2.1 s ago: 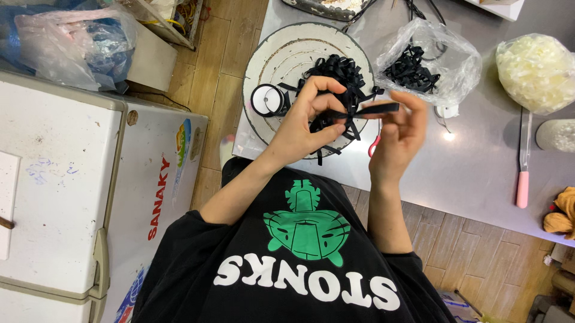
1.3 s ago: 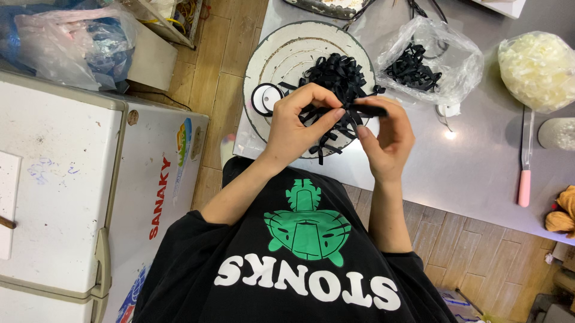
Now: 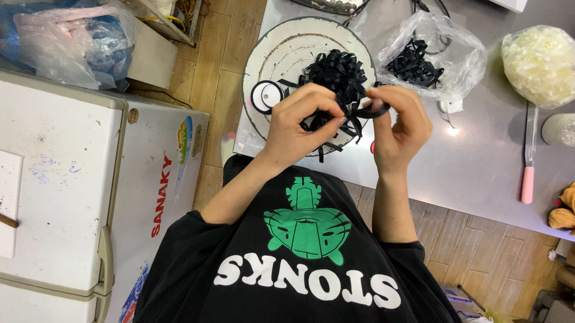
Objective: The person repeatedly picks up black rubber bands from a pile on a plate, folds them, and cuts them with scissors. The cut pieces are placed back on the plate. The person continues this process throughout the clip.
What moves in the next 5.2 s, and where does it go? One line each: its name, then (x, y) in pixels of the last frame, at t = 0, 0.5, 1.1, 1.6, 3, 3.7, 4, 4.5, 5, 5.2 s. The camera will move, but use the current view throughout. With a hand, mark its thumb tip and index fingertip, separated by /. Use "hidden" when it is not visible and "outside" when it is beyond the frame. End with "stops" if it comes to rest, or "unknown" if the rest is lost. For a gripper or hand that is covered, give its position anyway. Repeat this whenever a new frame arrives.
black ribbon bow: (356, 113) (350, 121) (349, 123) (347, 116) (342, 120) (338, 121) (338, 120) (342, 127) (349, 126) (351, 133)
left hand: (340, 120)/(334, 113) (337, 137)/(326, 134) (321, 125)/(310, 116) (333, 113)/(337, 103) (326, 119)/(335, 107) (326, 113)/(331, 102) (325, 111)/(324, 100) (324, 119)/(323, 115) (335, 139)/(320, 103) (334, 140)/(317, 107)
right hand: (376, 97)/(376, 91) (364, 98)/(354, 100) (367, 107)/(367, 105) (355, 111)/(358, 106) (347, 114)/(351, 110) (345, 118)/(343, 111) (347, 115)/(342, 111) (352, 117)/(362, 110) (369, 116)/(388, 128) (372, 116)/(385, 132)

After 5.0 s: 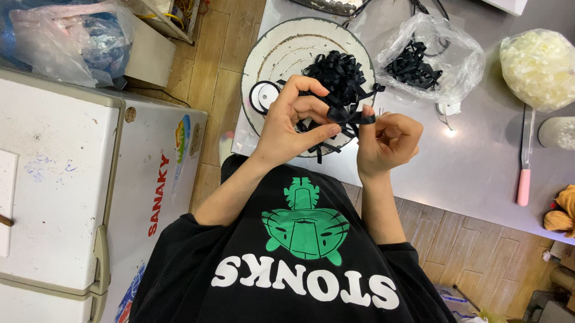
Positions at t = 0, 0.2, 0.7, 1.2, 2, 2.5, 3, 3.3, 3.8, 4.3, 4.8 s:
black ribbon bow: (349, 118) (350, 126) (346, 120) (346, 121) (360, 127) (354, 124) (354, 115) (350, 116) (359, 122) (346, 121) (354, 117)
left hand: (334, 131)/(319, 95) (334, 133)/(316, 100) (331, 111)/(335, 98) (325, 115)/(319, 117) (341, 134)/(322, 103) (344, 120)/(354, 107) (340, 109)/(342, 100) (337, 116)/(334, 111) (345, 116)/(346, 104) (333, 110)/(324, 113) (342, 112)/(328, 94)
right hand: (369, 108)/(389, 120) (371, 109)/(386, 124) (354, 112)/(367, 112) (365, 118)/(387, 131) (384, 110)/(396, 144) (365, 115)/(386, 114) (367, 108)/(385, 116) (361, 112)/(379, 119) (374, 117)/(390, 129) (356, 116)/(379, 131) (366, 111)/(378, 132)

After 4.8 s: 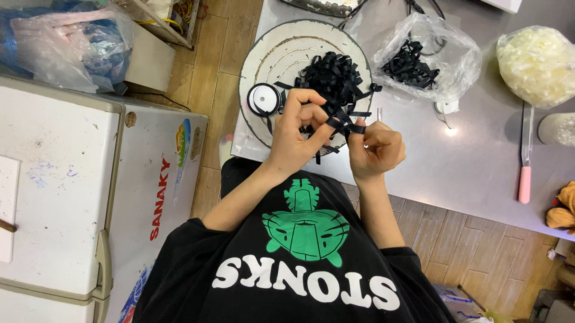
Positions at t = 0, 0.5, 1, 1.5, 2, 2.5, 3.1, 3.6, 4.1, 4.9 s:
red-handled scissors: hidden (380, 139) (380, 139) (380, 139) (382, 135) (379, 141) (359, 156) (372, 152) (382, 141) (382, 150)
left hand: (334, 122)/(319, 104) (332, 119)/(324, 102) (338, 125)/(339, 100) (339, 118)/(329, 110) (331, 116)/(336, 108) (334, 124)/(343, 104) (346, 144)/(360, 122) (332, 130)/(344, 102) (309, 129)/(307, 98) (339, 136)/(346, 103)
right hand: (358, 120)/(370, 140) (365, 131)/(362, 115) (368, 108)/(370, 108) (382, 115)/(392, 102) (368, 142)/(389, 131) (372, 155)/(371, 139) (358, 187)/(347, 156) (356, 172)/(361, 148) (372, 153)/(391, 138) (364, 135)/(367, 133)

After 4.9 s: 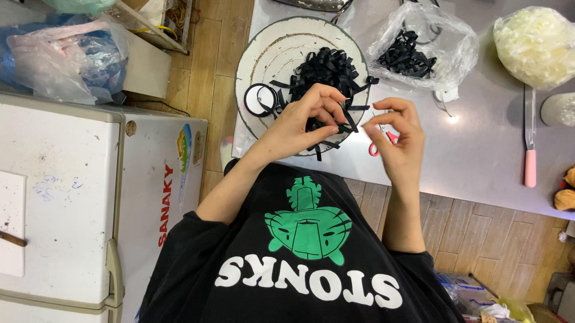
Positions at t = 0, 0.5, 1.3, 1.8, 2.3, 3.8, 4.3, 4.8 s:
black ribbon bow: (347, 120) (356, 123) (356, 130) (358, 132) (352, 121) (356, 132) (351, 130) (355, 128)
left hand: (337, 131)/(342, 98) (330, 128)/(333, 102) (338, 124)/(343, 111) (336, 133)/(339, 133) (339, 129)/(342, 120) (346, 144)/(354, 130) (346, 144)/(354, 127) (345, 138)/(348, 111)
right hand: (362, 128)/(365, 126) (391, 114)/(393, 115) (384, 135)/(374, 143) (418, 130)/(395, 136) (371, 132)/(374, 120) (358, 121)/(355, 119) (354, 131)/(350, 127) (359, 128)/(356, 122)

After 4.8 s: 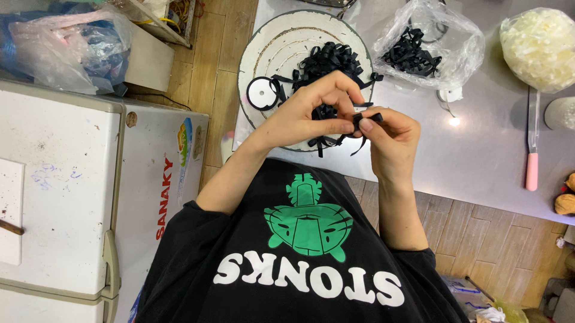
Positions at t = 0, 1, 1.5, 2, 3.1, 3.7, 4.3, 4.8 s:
black ribbon bow: (362, 121) (368, 133) (367, 128) (363, 120) (354, 117) (349, 120) stops
left hand: (353, 131)/(356, 103) (357, 138)/(362, 113) (356, 129)/(354, 121) (332, 108)/(333, 107) (344, 116)/(337, 85) (343, 127)/(339, 103) (340, 123)/(327, 100) (340, 123)/(332, 102)
right hand: (365, 122)/(363, 116) (369, 130)/(387, 132) (377, 119)/(385, 119) (377, 126)/(386, 124) (391, 147)/(392, 110) (367, 124)/(369, 108) (362, 132)/(375, 96) (364, 130)/(361, 127)

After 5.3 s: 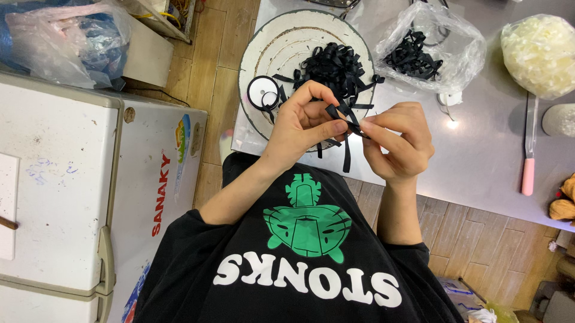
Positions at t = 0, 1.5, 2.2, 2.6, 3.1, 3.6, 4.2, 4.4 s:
black ribbon bow: (350, 125) (357, 132) (353, 135) (353, 131) (345, 141) (349, 136) (348, 129) (351, 134)
left hand: (341, 124)/(331, 105) (336, 128)/(340, 116) (340, 129)/(351, 118) (325, 125)/(334, 113) (338, 130)/(331, 119) (334, 129)/(339, 120) (335, 120)/(337, 111) (338, 124)/(332, 109)
right hand: (364, 127)/(365, 124) (371, 121)/(386, 151) (357, 127)/(376, 157) (369, 122)/(379, 152) (345, 129)/(363, 162) (348, 135)/(368, 163) (353, 133)/(374, 146) (368, 129)/(393, 134)

